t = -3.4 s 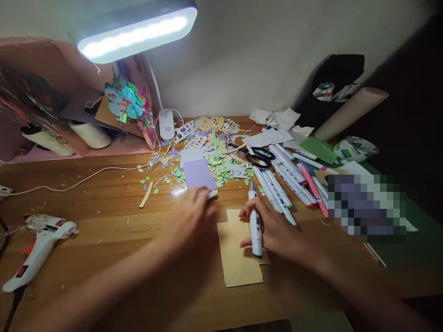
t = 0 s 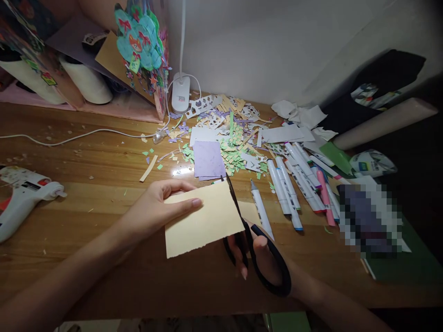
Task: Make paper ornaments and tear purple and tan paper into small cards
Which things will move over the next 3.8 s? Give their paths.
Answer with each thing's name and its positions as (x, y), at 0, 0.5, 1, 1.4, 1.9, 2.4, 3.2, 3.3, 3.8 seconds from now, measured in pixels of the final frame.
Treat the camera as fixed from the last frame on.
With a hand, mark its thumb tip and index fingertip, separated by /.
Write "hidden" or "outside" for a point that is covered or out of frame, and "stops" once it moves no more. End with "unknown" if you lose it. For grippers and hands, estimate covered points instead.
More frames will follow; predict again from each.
tan paper card: (204, 219) (201, 217) (201, 218) (204, 233) (217, 193) (193, 181) (195, 184) (194, 183) (200, 187)
black scissors: (245, 231) (242, 231) (240, 231) (249, 214) (271, 213) (244, 235) (234, 236) stops
left hand: (204, 201)/(199, 200) (202, 199)/(198, 198) (203, 201)/(197, 199) (208, 217)/(201, 213) (210, 205)/(211, 200) (191, 185)/(187, 194) (194, 186)/(192, 196) (194, 186)/(187, 201) (199, 190)/(193, 204)
right hand: (262, 239)/(234, 253) (262, 246)/(231, 252) (246, 243)/(230, 251) (240, 221)/(238, 229) (238, 216)/(240, 223) (272, 254)/(227, 259) (247, 256)/(228, 263) (245, 256)/(228, 263) (246, 254)/(225, 260)

